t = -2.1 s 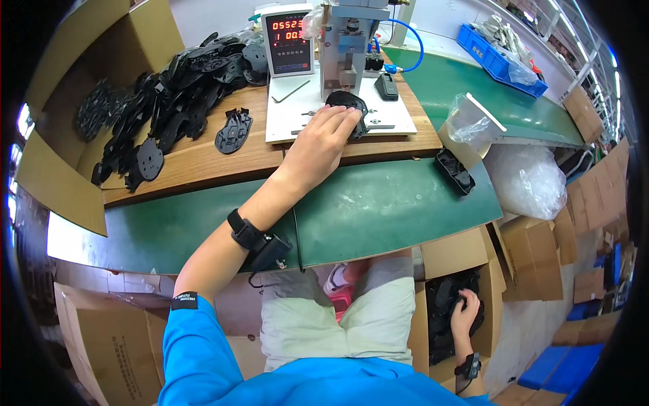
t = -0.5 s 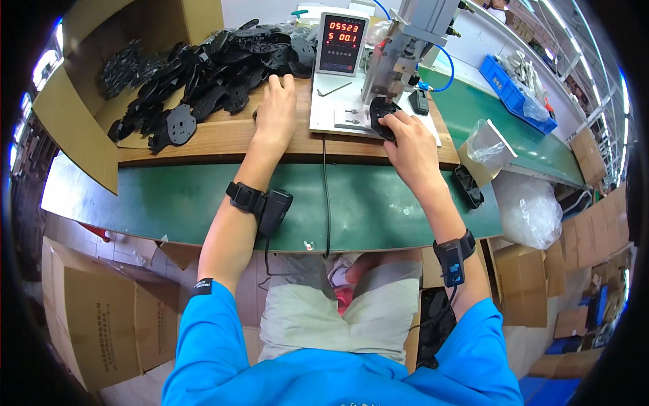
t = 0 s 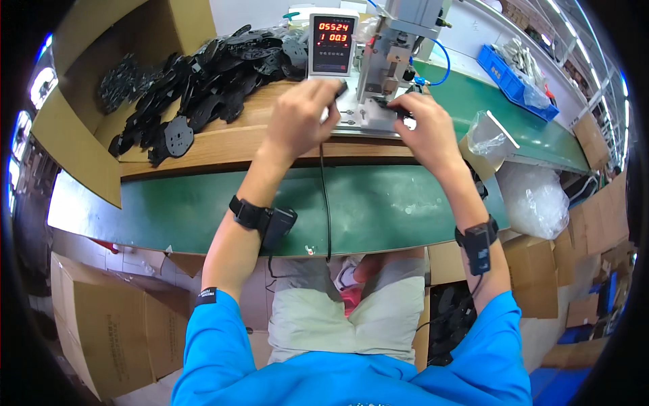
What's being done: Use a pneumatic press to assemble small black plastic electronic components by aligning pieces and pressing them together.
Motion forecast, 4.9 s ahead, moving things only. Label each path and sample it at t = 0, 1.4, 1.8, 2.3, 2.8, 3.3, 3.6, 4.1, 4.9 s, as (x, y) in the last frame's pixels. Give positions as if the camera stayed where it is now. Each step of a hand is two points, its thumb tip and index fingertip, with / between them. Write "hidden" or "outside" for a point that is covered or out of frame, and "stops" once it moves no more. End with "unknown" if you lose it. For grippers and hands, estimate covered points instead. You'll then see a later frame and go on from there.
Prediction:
black oval plastic plate: (338, 89) (385, 114) (380, 115) (377, 115) (377, 116) (386, 112) (444, 215) (462, 322) (460, 306)
black oval plastic plate: hidden hidden (227, 107) (223, 104) (297, 81) (346, 98) (381, 122) (389, 120) (385, 113)
left hand: (326, 102)/(331, 83) (364, 138)/(391, 109) (374, 143)/(387, 102) (237, 112)/(229, 101) (301, 95)/(297, 77) (336, 112)/(346, 98) (374, 144)/(388, 136) (380, 142)/(395, 133) (379, 133)/(396, 122)
right hand: (399, 123)/(395, 110) (436, 252)/(437, 235) (384, 142)/(380, 120) (386, 141)/(381, 124) (387, 141)/(381, 125) (396, 138)/(392, 122) (446, 232)/(450, 217) (460, 322)/(463, 314) (460, 305)/(462, 297)

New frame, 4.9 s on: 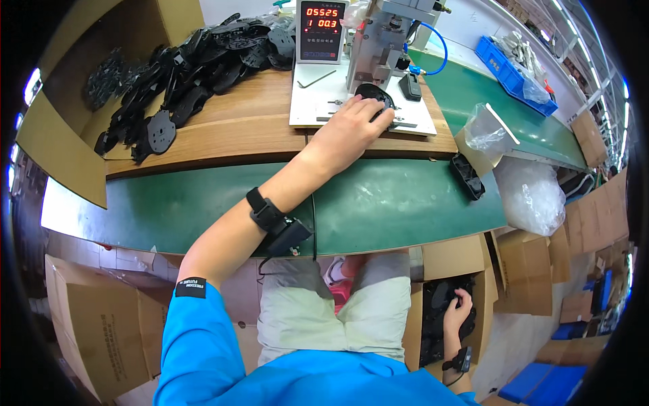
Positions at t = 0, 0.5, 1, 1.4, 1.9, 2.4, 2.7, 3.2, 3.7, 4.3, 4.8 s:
black oval plastic plate: (375, 103) (371, 104) (365, 111) (363, 106) (364, 105) (361, 104) (389, 111) (451, 297) (455, 315) hidden hidden
black oval plastic plate: (160, 132) (160, 132) (160, 132) (146, 130) (184, 79) (293, 97) (331, 108) (372, 102) (379, 103) (374, 104) (374, 108)
left hand: (371, 124)/(390, 112) (361, 122)/(383, 104) (365, 124)/(382, 93) (180, 99)/(157, 88) (197, 78)/(189, 64) (289, 116)/(296, 94) (313, 134)/(333, 117) (356, 129)/(383, 114) (360, 126)/(381, 111) (358, 131)/(374, 101) (315, 97)/(322, 70)
right hand: (456, 301)/(458, 294) (415, 195)/(417, 161) (385, 132)/(381, 111) (384, 133)/(377, 111) (384, 135)/(379, 112) (386, 131)/(379, 111) (399, 140)/(397, 121) (451, 310)/(458, 297) (453, 318)/(461, 308) (391, 166)/(393, 127) (382, 133)/(378, 113)

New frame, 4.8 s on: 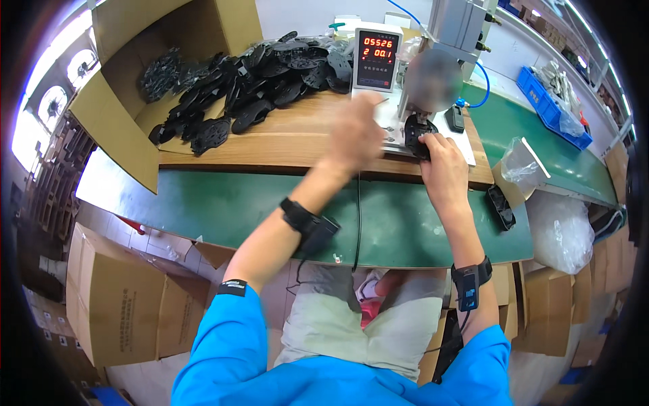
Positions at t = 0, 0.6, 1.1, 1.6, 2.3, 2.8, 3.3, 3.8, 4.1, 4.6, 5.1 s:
black oval plastic plate: (419, 135) (416, 134) (415, 134) (417, 134) (457, 348) (474, 344) (468, 317) hidden hidden hidden hidden
black oval plastic plate: (251, 116) (250, 109) (265, 89) (324, 95) (411, 130) (423, 132) (418, 135) (423, 138) (423, 141) (421, 132) (418, 134)
black oval plastic plate: hidden hidden hidden hidden hidden hidden hidden hidden hidden (258, 112) (289, 102)
left hand: (367, 120)/(375, 96) (259, 112)/(246, 93) (286, 88)/(264, 77) (327, 103)/(322, 85) (403, 150)/(422, 138) (406, 146)/(424, 135) (400, 156)/(419, 133) (400, 154)/(425, 121) (408, 156)/(429, 124) (279, 118)/(266, 108) (304, 122)/(299, 114)
right hand: (425, 158)/(423, 140) (425, 159)/(423, 140) (427, 159)/(424, 140) (430, 153)/(427, 135) (454, 351)/(462, 340) (470, 346)/(478, 338) (468, 316)/(473, 307) (424, 176)/(427, 140) (428, 156)/(423, 137) (429, 158)/(425, 137) (420, 161)/(419, 142)

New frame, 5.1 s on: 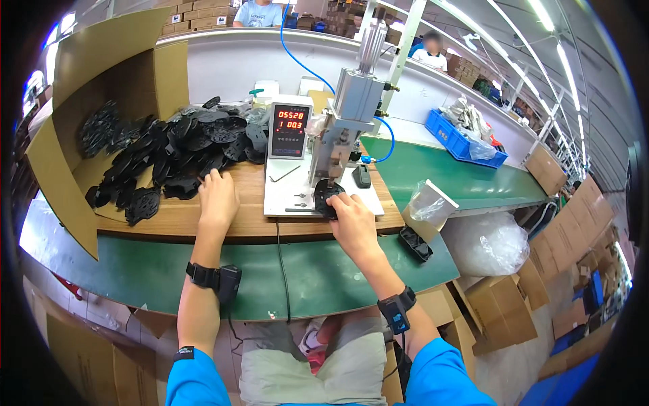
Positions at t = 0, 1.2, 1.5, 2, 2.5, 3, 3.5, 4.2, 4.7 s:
black oval plastic plate: (329, 198) (421, 365) (421, 361) (412, 348) hidden hidden hidden hidden hidden
black oval plastic plate: (215, 175) (329, 193) stops
black oval plastic plate: hidden hidden hidden hidden hidden hidden hidden (203, 162) (250, 213)
black oval plastic plate: (182, 187) (182, 187) (182, 187) (182, 187) (182, 187) (182, 187) (190, 190) (187, 202) (187, 202)
left hand: (228, 193)/(224, 186) (324, 213)/(339, 202) (320, 215)/(335, 202) (310, 217)/(336, 196) (307, 225)/(327, 190) (285, 192)/(287, 161) (212, 183)/(196, 173) (206, 155)/(198, 156) (236, 176)/(238, 176)
right hand: (334, 220)/(331, 204) (417, 364)/(420, 357) (419, 365)/(422, 356) (415, 350)/(419, 342) (336, 234)/(337, 203) (341, 216)/(333, 202) stops

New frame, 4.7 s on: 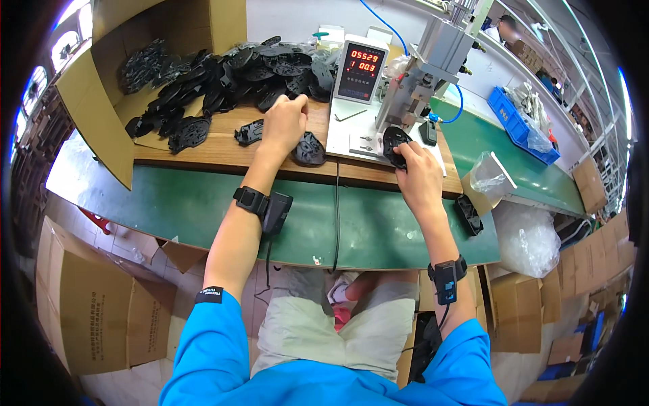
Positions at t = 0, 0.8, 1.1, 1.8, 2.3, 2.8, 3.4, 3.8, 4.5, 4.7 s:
black oval plastic plate: (398, 146) (397, 143) (401, 142) (439, 332) (440, 344) hidden hidden hidden hidden hidden
black oval plastic plate: (308, 149) (288, 117) (308, 107) (397, 143) (401, 141) (402, 144) (399, 145) (398, 146) stops
black oval plastic plate: (253, 132) (253, 132) (253, 132) (253, 132) (253, 132) (253, 132) (253, 132) (253, 132) (260, 151) (266, 157)
left hand: (299, 110)/(300, 110) (292, 138)/(288, 122) (310, 117)/(301, 108) (395, 171)/(401, 155) (390, 155)/(407, 139) (386, 158)/(405, 143) (380, 162)/(399, 143) (356, 137)/(370, 112) (244, 184)/(258, 155) (245, 181)/(260, 157)
right hand: (401, 169)/(400, 152) (400, 170)/(398, 152) (407, 161)/(407, 147) (435, 340)/(440, 332) (436, 348)/(441, 342) (426, 344)/(436, 336) (403, 191)/(409, 163) (401, 169)/(398, 153) (396, 163)/(391, 156) (393, 161)/(389, 154)

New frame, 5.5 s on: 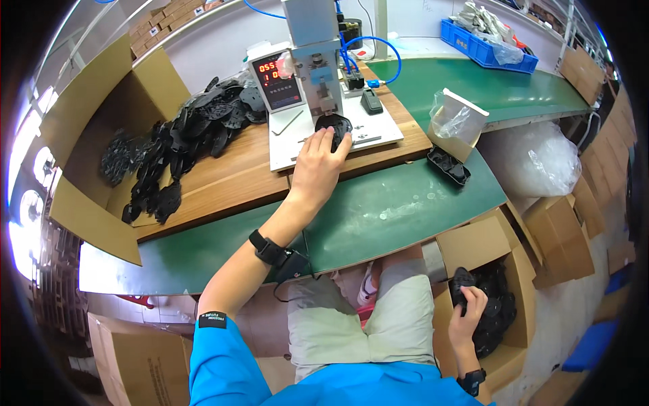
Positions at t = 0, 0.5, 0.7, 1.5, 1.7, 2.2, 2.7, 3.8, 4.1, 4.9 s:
black oval plastic plate: (462, 289) (480, 288) hidden hidden hidden hidden hidden hidden hidden hidden
black oval plastic plate: (334, 131) (334, 133) (340, 131) (330, 137) (331, 137) (329, 137) (336, 134) (346, 163) (343, 176) (374, 164)
black oval plastic plate: (167, 201) (167, 201) (167, 201) (167, 201) (167, 201) (173, 201) (250, 168) (254, 162) (257, 165) (225, 162)
left hand: (331, 152)/(347, 133) (331, 154)/(344, 135) (334, 154)/(348, 129) (301, 157)/(297, 119) (206, 180)/(205, 152) (174, 228)/(177, 208) (238, 193)/(250, 167) (250, 175)/(252, 156) (250, 179)/(253, 158) (225, 163)/(226, 153)
right hand: (461, 305)/(464, 289) (482, 291)/(488, 278) (458, 271)/(458, 259) (358, 148)/(348, 134) (357, 149)/(348, 136) (349, 140)/(342, 138) (356, 144)/(349, 136) (375, 181)/(352, 163) (375, 190)/(357, 174) (345, 165)/(349, 166)

